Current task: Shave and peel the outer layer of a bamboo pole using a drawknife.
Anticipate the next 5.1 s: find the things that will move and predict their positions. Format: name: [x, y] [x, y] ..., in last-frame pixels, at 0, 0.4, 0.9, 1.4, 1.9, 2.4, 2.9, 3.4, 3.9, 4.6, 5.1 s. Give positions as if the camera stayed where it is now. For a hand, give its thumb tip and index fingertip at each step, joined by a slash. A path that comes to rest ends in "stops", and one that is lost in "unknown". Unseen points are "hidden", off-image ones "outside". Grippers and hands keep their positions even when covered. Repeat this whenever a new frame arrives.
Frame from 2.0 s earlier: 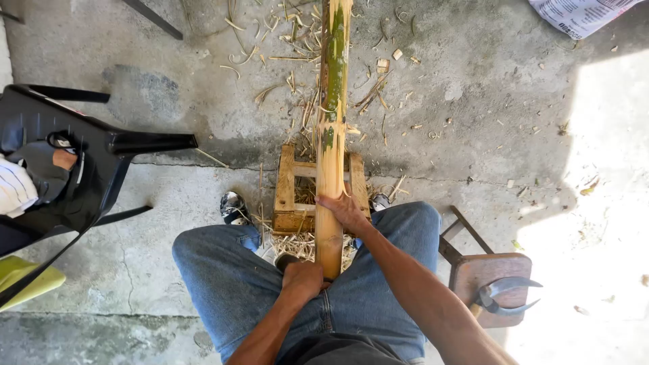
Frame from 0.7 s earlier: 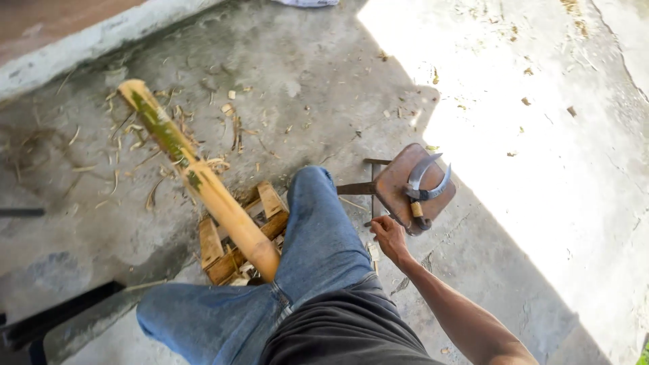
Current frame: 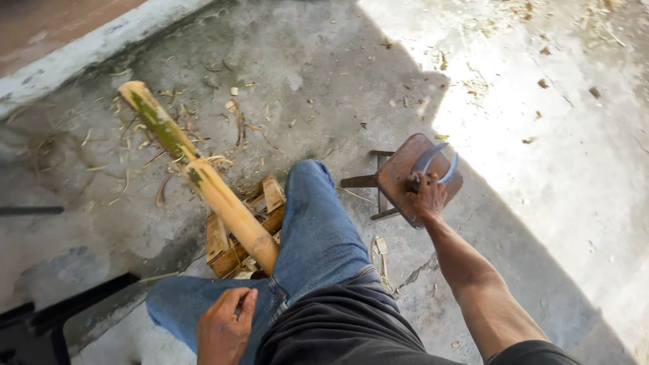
curved drawknife with black handle: [444, 179] [443, 179] [446, 181] [447, 179] [355, 129] [92, 248] [183, 220] [179, 172] [172, 175] [167, 169] [169, 168]
left hand: [252, 293]/[246, 293] [251, 289]/[245, 291] [256, 293]/[251, 297] [260, 296]/[256, 300] [284, 247]/[286, 242] [154, 247]/[162, 234] [177, 223]/[166, 226] [173, 171]/[163, 179] [171, 183]/[162, 181] [163, 174]/[154, 175] [159, 179]/[155, 173]
right hand: [407, 196]/[421, 173] [415, 192]/[421, 182] [409, 200]/[424, 181] [418, 191]/[426, 184] [384, 159]/[385, 150] [196, 227]/[199, 225] [228, 175]/[235, 200] [219, 147]/[225, 167] [209, 153]/[216, 168] [204, 141]/[214, 156] [212, 145]/[219, 162]

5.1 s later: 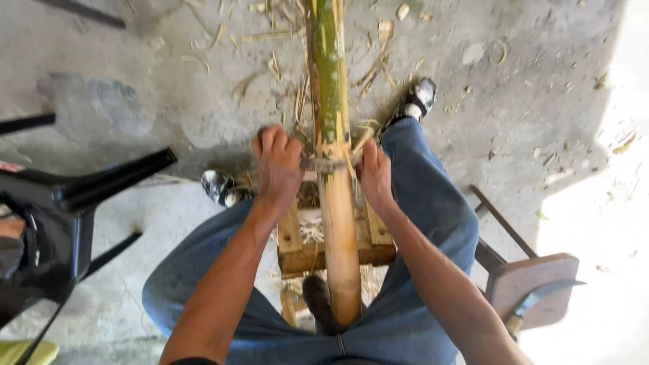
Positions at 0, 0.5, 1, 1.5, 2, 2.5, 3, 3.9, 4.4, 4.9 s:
curved drawknife with black handle: [322, 164] [323, 180] [329, 196] [326, 165] [323, 152] [328, 171] [325, 87] [327, 160] [317, 54] [323, 206]
left hand: [294, 155]/[298, 150] [297, 169]/[300, 170] [312, 177]/[306, 176] [305, 168]/[302, 161] [309, 149]/[302, 147] [311, 175]/[306, 170] [308, 101]/[300, 94] [309, 152]/[301, 150] [304, 46]/[295, 51] [301, 191]/[300, 184]
right hand: [371, 146]/[363, 166] [370, 161]/[364, 184] [369, 178]/[361, 196] [365, 155]/[364, 159] [369, 129]/[363, 155] [373, 149]/[374, 162] [370, 75]/[368, 86] [372, 146]/[364, 169] [366, 26]/[344, 54] [367, 180]/[361, 192]

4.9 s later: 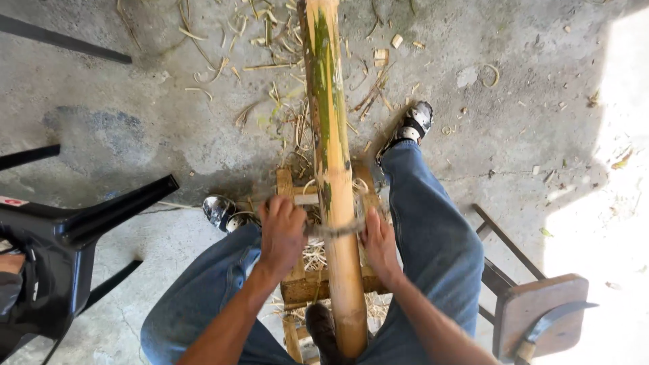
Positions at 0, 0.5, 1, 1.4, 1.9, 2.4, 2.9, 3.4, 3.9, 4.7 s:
curved drawknife with black handle: [324, 231] [310, 50] [320, 160] [320, 116] [322, 85] [327, 179] [333, 194] [326, 180] [319, 50] [320, 50]
left hand: [302, 217]/[301, 212] [284, 54]/[284, 57] [307, 148]/[300, 149] [301, 112]/[297, 110] [304, 78]/[299, 82] [305, 173]/[301, 170] [310, 178]/[306, 179] [309, 156]/[303, 159] [293, 33]/[294, 31] [291, 40]/[292, 37]
right hand: [368, 204]/[362, 215] [354, 41]/[347, 58] [368, 140]/[364, 152] [359, 93]/[360, 93] [373, 53]/[361, 81] [367, 161]/[364, 168] [381, 179]/[371, 203] [375, 156]/[363, 178] [364, 33]/[349, 50] [371, 36]/[352, 61]

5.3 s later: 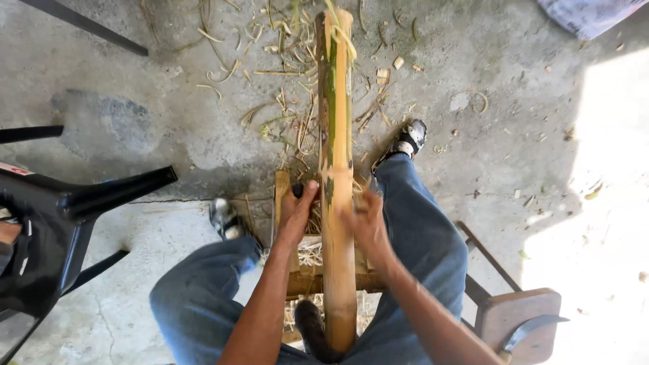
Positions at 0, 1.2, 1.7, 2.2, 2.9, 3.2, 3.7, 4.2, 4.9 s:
partly peeled bamboo pole: [337, 177] [341, 206] [344, 264] [331, 232] [338, 192] [367, 222] [360, 280] [345, 272] [326, 271]
curved drawknife with black handle: [299, 174] [306, 178] [308, 191] [291, 176] [290, 134] [313, 129] [307, 189] [304, 180] [281, 179]
left hand: [311, 180]/[313, 192] [348, 202]/[333, 194] [349, 210]/[329, 198] [315, 178]/[300, 167] [329, 140]/[303, 137] [364, 159]/[325, 157] [358, 219]/[318, 210] [351, 196]/[314, 187] [329, 198]/[295, 192]
right hand: [337, 212]/[365, 194] [332, 267]/[342, 238] [376, 312]/[391, 283] outside outside outside outside [367, 325]/[353, 314] [365, 330]/[349, 294]

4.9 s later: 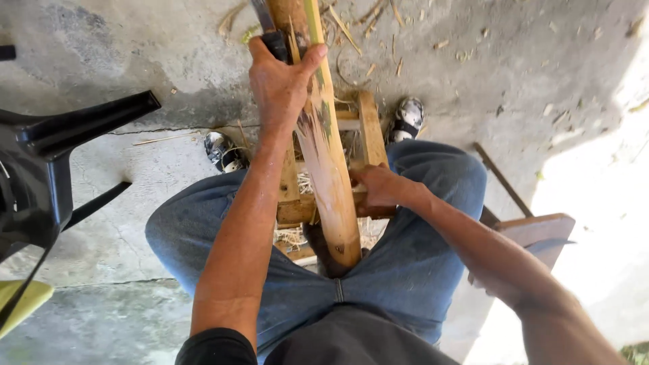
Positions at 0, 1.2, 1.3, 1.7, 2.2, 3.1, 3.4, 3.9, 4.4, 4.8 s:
partly peeled bamboo pole: [317, 127] [333, 93] stops
curved drawknife with black handle: [266, 22] [310, 114] [317, 164] [312, 117] [314, 96] [317, 77] [321, 135] [322, 128] [326, 99] [322, 78]
left hand: [321, 46]/[284, 46] [295, 122]/[283, 117] [298, 156]/[289, 150] [296, 117]/[284, 114] [294, 100]/[285, 99] [299, 84]/[286, 83] [300, 123]/[294, 114] [320, 120]/[293, 122] [307, 97]/[302, 92] [306, 80]/[295, 78]
right hand: [364, 211]/[350, 180] [368, 75]/[358, 93] [367, 118]/[359, 140] [367, 84]/[355, 116] [371, 67]/[358, 91] [380, 53]/[369, 67] [374, 100]/[363, 126] [375, 91]/[364, 120] [378, 71]/[366, 102] [377, 54]/[366, 85]

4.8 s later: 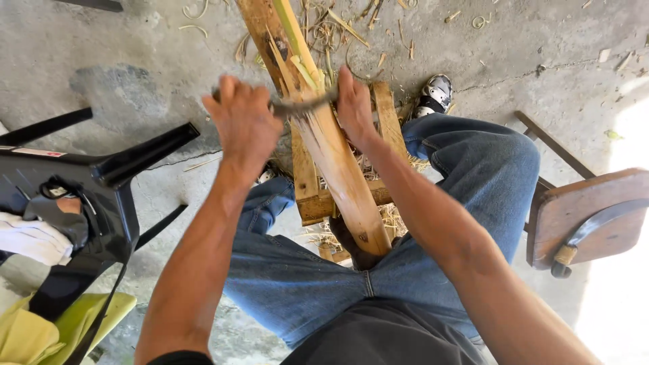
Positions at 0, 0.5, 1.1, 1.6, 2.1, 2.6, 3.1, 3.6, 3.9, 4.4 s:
curved drawknife with black handle: [296, 107] [295, 106] [314, 158] [317, 172] [307, 150] [237, 3] [304, 145] [311, 161] [267, 71] [271, 81]
left hand: [279, 113]/[267, 113] [277, 100]/[267, 102] [300, 157]/[287, 161] [293, 161]/[287, 162] [288, 140]/[274, 144] [218, 18]/[208, 29] [284, 146]/[275, 145] [293, 159]/[286, 163] [257, 78]/[243, 83] [251, 95]/[245, 99]
right hand: [345, 75]/[343, 105] [348, 59]/[342, 90] [363, 122]/[363, 148] [359, 122]/[361, 148] [348, 103]/[346, 121] outside [345, 99]/[352, 117] [350, 114]/[350, 142] [309, 6]/[318, 47] [306, 31]/[327, 61]

